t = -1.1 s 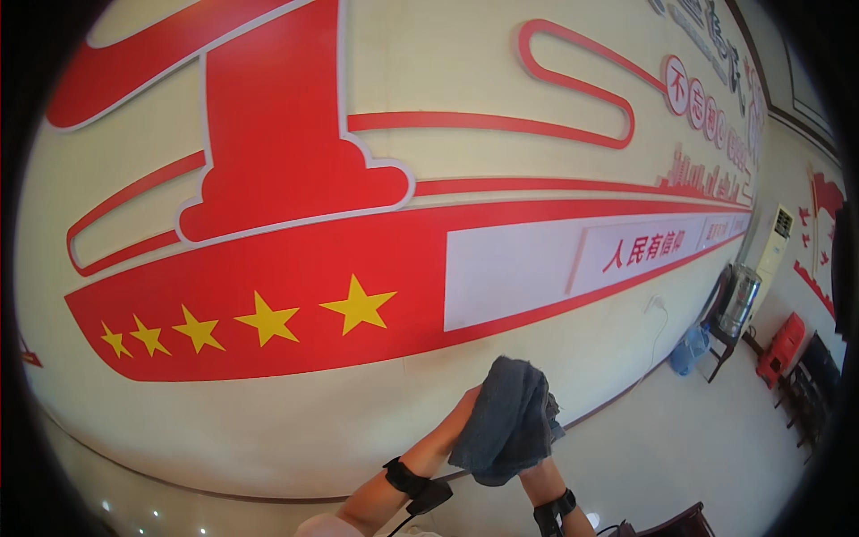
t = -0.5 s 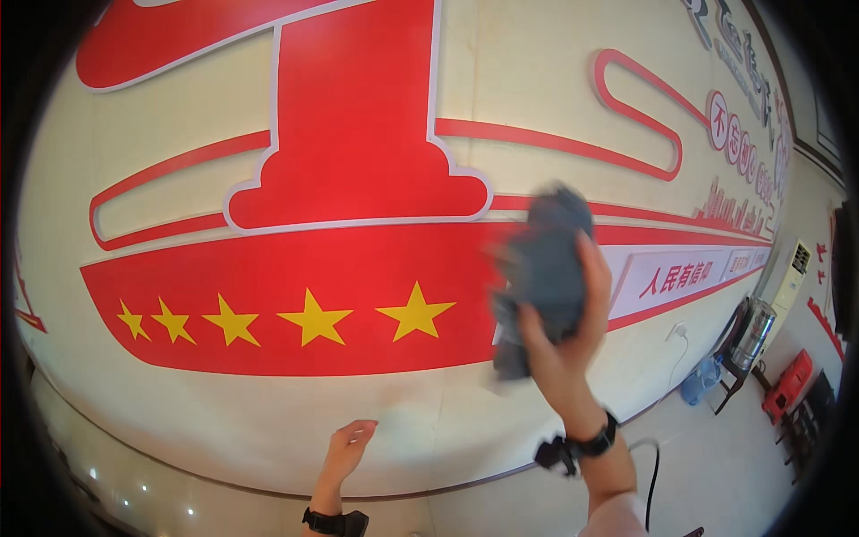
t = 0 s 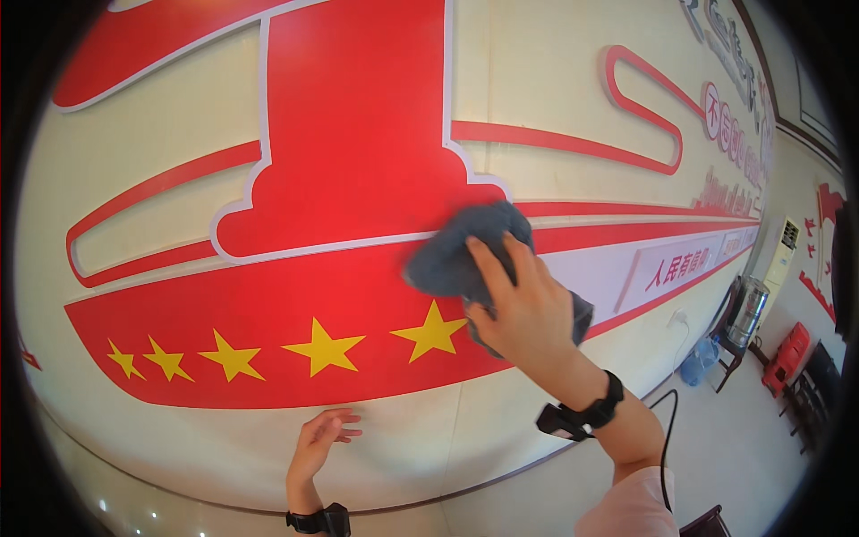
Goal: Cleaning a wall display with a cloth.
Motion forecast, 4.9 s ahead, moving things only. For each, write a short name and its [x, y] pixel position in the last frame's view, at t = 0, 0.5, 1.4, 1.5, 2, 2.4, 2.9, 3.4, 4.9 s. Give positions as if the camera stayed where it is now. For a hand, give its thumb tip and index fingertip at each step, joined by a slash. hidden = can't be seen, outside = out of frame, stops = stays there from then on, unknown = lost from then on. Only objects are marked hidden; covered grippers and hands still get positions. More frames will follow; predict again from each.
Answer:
dark gray cleaning cloth: [486, 268] [453, 182] [531, 287] [533, 285] [583, 160] [649, 159] [708, 247] [723, 361] [573, 167]
left hand: [337, 418]/[350, 413] [341, 419]/[362, 413] [282, 375]/[231, 359] [280, 373]/[237, 355] [280, 370]/[243, 348] [281, 370]/[244, 348] [271, 368]/[235, 349] [304, 364]/[265, 340] [282, 337]/[238, 297]
right hand: [484, 302]/[476, 243] [468, 202]/[424, 150] [517, 316]/[506, 311] [522, 306]/[510, 302] [598, 151]/[587, 104] [668, 125]/[659, 105] [714, 225]/[697, 207] [735, 333]/[732, 338] [585, 192]/[577, 148]

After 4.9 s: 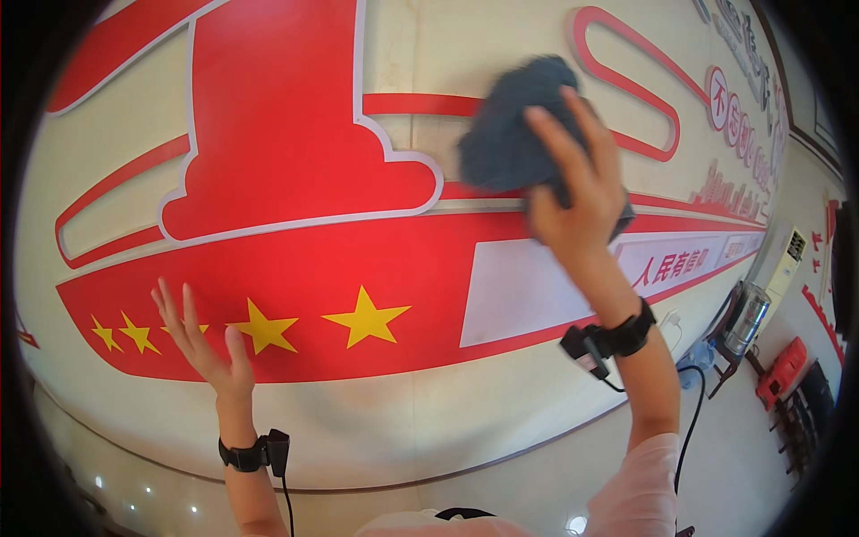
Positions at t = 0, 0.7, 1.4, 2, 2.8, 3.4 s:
dark gray cleaning cloth: [530, 141] [623, 177] [534, 155] [661, 174] [606, 77] [670, 119]
left hand: [225, 318]/[183, 279] [266, 256]/[231, 215] [256, 263]/[210, 226] [241, 264]/[205, 227] [247, 266]/[210, 230] [249, 266]/[213, 229]
right hand: [550, 173]/[529, 117] [634, 205]/[623, 165] [535, 185]/[514, 149] [666, 193]/[672, 159] [603, 90]/[602, 49] [676, 130]/[665, 92]

